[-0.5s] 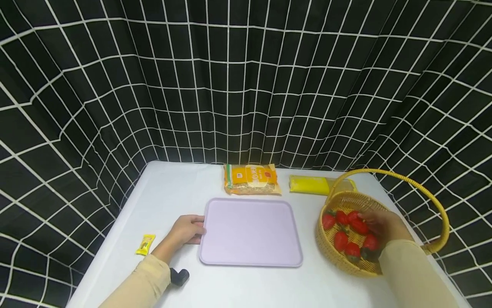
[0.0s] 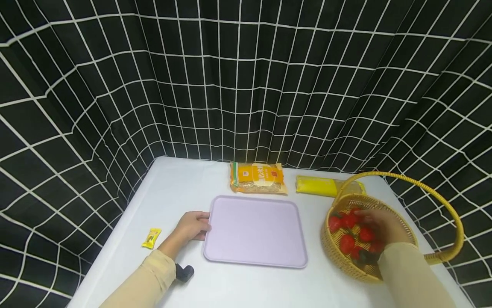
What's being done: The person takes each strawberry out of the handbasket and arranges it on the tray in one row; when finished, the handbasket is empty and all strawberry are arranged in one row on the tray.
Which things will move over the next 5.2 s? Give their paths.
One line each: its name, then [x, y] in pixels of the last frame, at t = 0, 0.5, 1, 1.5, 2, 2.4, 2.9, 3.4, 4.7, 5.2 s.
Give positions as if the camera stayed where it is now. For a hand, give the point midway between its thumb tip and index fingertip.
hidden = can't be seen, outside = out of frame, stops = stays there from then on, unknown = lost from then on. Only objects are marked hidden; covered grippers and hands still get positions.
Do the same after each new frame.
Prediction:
red strawberry: [357, 216] [364, 212] [240, 216] [219, 219] stops
red strawberry: [347, 221] [347, 221] [347, 221] [347, 221] [347, 221] [347, 221] [347, 221] [347, 221] [351, 216] [364, 209]
right hand: [359, 217] [370, 211] [248, 214] [227, 217] [224, 218] [240, 210] [349, 209] [364, 217] [355, 215] [370, 208]

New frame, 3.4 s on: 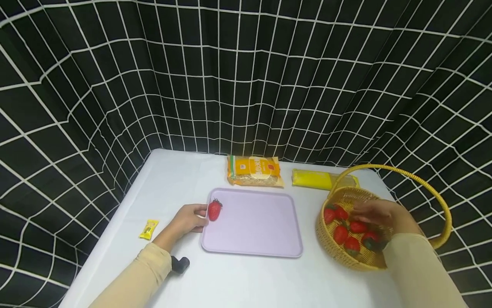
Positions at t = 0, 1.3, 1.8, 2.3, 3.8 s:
red strawberry: [340, 213] [346, 208] [359, 201] [304, 202] [226, 211]
right hand: [358, 208] [350, 207] [364, 199] [309, 199] [235, 207]

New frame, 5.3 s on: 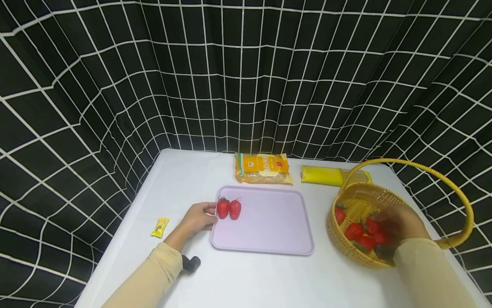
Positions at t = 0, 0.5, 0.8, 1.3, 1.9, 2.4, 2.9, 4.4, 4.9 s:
red strawberry: [374, 225] [369, 221] [362, 213] [300, 205] [247, 208] stops
red strawberry: [339, 216] [339, 216] [339, 216] [339, 216] [339, 216] [339, 216] [339, 216] [340, 215] [350, 207]
right hand: [375, 218] [366, 218] [366, 211] [306, 203] [253, 207] [255, 205] [305, 204] [346, 218] [358, 207]

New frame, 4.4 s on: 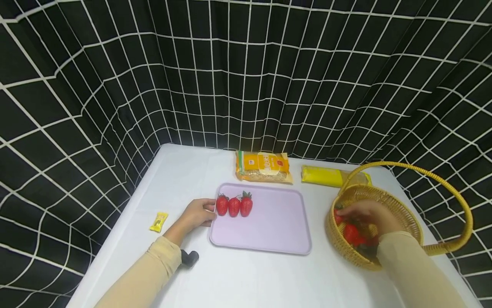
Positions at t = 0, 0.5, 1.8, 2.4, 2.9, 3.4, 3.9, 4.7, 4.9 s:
red strawberry: [339, 216] [350, 209] [263, 207] [258, 207] stops
red strawberry: [351, 233] [351, 233] [351, 233] [351, 233] [351, 233] [351, 233] [351, 233] [349, 227] [354, 212]
right hand: [345, 219] [357, 209] [270, 205] [265, 204] [304, 198] [368, 218] [365, 233] [355, 224] [360, 211]

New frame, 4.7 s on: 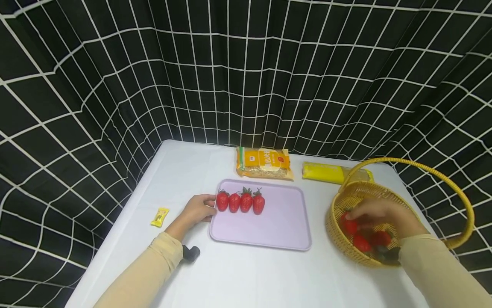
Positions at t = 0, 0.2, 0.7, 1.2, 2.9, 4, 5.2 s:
red strawberry: [349, 223] [354, 209] [289, 200] [275, 205] [270, 204] stops
red strawberry: [381, 239] [381, 239] [381, 239] [381, 239] hidden [301, 206] [282, 207]
right hand: [355, 221] [360, 208] [296, 196] [281, 203] unknown

